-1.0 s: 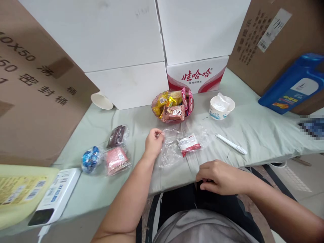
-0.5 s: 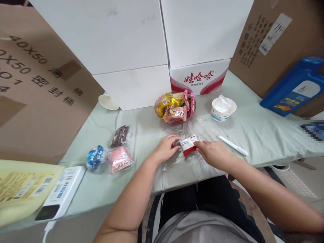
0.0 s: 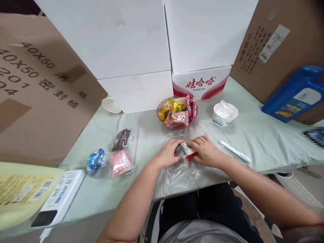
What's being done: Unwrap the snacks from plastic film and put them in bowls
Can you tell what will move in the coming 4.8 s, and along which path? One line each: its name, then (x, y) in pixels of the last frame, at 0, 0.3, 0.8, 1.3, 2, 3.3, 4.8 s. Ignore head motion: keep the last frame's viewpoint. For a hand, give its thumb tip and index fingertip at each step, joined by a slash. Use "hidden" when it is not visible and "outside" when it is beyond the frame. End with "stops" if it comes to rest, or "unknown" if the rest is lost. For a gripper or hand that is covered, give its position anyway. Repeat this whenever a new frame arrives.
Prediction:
red and white snack packet: (189, 152) (191, 116) (179, 108) stops
clear plastic film: (183, 165) (189, 151) (183, 163) (194, 162) (186, 170) (186, 167) (189, 163)
left hand: (182, 158)/(184, 142) (183, 160)/(185, 142) (182, 162)/(185, 149) (189, 199)/(190, 173) (158, 164)/(159, 164) (184, 172)/(182, 159) (170, 165)/(168, 155)
right hand: (194, 155)/(186, 144) (190, 122)/(188, 111) (184, 163)/(180, 151) (227, 182)/(222, 183) (210, 152)/(204, 151) (191, 172)/(186, 160) (206, 166)/(204, 151)

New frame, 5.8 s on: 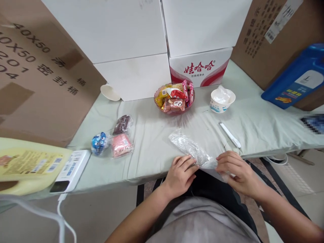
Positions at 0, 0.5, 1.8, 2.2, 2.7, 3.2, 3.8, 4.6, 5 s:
clear plastic film: (197, 154) (184, 145) (182, 138) (181, 138) (178, 136) (189, 116) hidden hidden hidden
white utility knife: (230, 135) (230, 135) (230, 135) (230, 135) (230, 135) (230, 135) (230, 135) (224, 131) (225, 132)
left hand: (194, 174)/(200, 166) (192, 173)/(197, 163) (177, 140)/(183, 136) (173, 137)/(182, 128) (176, 136)/(178, 131) (171, 131)/(173, 130) (172, 132)/(174, 130) (165, 129)/(168, 126) (130, 122)/(126, 115)
right hand: (221, 170)/(216, 172) (179, 136)/(175, 130) (182, 143)/(178, 144) (183, 132)/(183, 131) (181, 136)/(179, 133) (195, 119)/(192, 120) (214, 103)/(217, 105) (221, 135)/(222, 128) (221, 135)/(221, 129)

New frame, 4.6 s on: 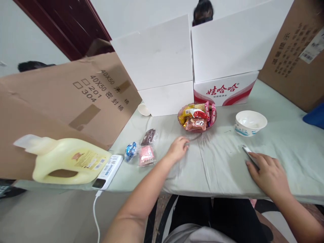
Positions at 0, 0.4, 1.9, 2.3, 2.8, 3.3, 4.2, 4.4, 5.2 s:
dark brown snack packet: (148, 137) (152, 132) (207, 159) (206, 154) (207, 154) (207, 152) (213, 146) (214, 141) (195, 107)
clear plastic film: (150, 137) (153, 134) (208, 157) (210, 153) (214, 153) (212, 165) (202, 166) (204, 163) (200, 153)
left hand: (185, 146)/(189, 142) (156, 135)/(153, 128) (203, 155)/(201, 154) (193, 147)/(191, 147) (192, 149)/(194, 143) (194, 156)/(193, 159) (195, 164)/(201, 143) (195, 164)/(201, 145) (194, 162)/(197, 147)
right hand: (248, 161)/(249, 152) (248, 161)/(248, 154) (237, 159)/(235, 153) (232, 153)/(225, 152) (228, 162)/(228, 148) (247, 186)/(233, 188) (217, 153)/(214, 144) (220, 143)/(216, 138) (202, 151)/(201, 139)

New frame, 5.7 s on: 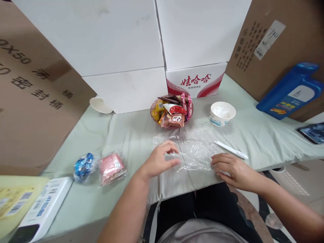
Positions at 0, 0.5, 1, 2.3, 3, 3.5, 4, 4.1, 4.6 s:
clear plastic film: (191, 153) (190, 157) (185, 158) (194, 154) (177, 160) (179, 161) (183, 158) stops
left hand: (180, 164)/(180, 154) (173, 165)/(171, 165) (164, 154)/(164, 156) (191, 172)/(189, 147) (146, 191)/(143, 180) (149, 187)/(155, 184) (148, 165)/(149, 160) (148, 161)/(148, 156) (182, 173)/(176, 154)
right hand: (219, 172)/(215, 173) (209, 152)/(209, 153) (205, 143)/(203, 145) (203, 141)/(202, 136) (189, 161)/(187, 146) (211, 177)/(206, 166) (214, 152)/(212, 151) (209, 149)/(208, 148) (191, 175)/(189, 153)

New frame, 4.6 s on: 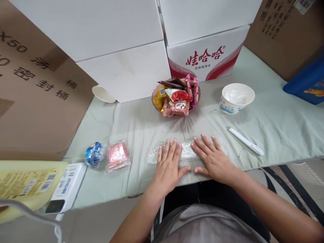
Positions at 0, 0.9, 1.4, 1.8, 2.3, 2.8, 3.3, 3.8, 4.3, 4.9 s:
clear plastic film: (186, 151) (190, 170) (181, 159) (179, 157) (179, 153) (182, 166) (180, 161) (178, 150) (174, 148) (205, 110)
left hand: (186, 164)/(180, 145) (203, 195)/(209, 196) (173, 149)/(171, 153) (170, 146)/(168, 151) (173, 148)/(175, 147) (183, 157)/(186, 154) (179, 157)/(183, 145) (172, 149)/(177, 145) (170, 146)/(173, 143) (163, 144)/(166, 142)
right hand: (195, 167)/(193, 144) (238, 205)/(201, 176) (194, 173)/(187, 154) (192, 165)/(185, 157) (183, 186)/(173, 170) (191, 186)/(186, 184) (186, 176)/(179, 176) (177, 144)/(179, 143) (176, 152)/(176, 150) (209, 114)/(204, 115)

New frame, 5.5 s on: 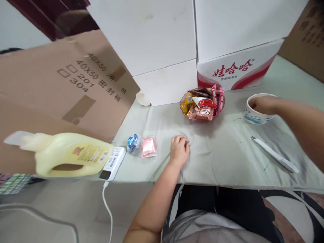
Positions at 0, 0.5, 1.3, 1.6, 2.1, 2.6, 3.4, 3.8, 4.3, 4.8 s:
clear plastic film: (247, 111) (264, 106) stops
pink snack packet: (148, 146) (149, 146) (196, 143) (198, 147) (208, 157) (206, 158) (206, 154) (205, 158) (198, 161) (178, 109)
clear plastic film: (149, 148) (150, 147) (195, 143) (198, 147) (208, 157) (192, 163) (201, 171) (201, 176) (200, 179) (200, 168)
white utility knife: (275, 155) (249, 153) (213, 150) (228, 143) (239, 142) (242, 144) stops
left hand: (186, 144)/(189, 142) (150, 147)/(141, 146) (196, 161)/(202, 162) (196, 156)/(188, 145) (194, 161)/(199, 161) (165, 167)/(163, 162) (203, 156)/(202, 145) (201, 166)/(202, 152) (184, 162)/(197, 157) (174, 116)/(172, 108)

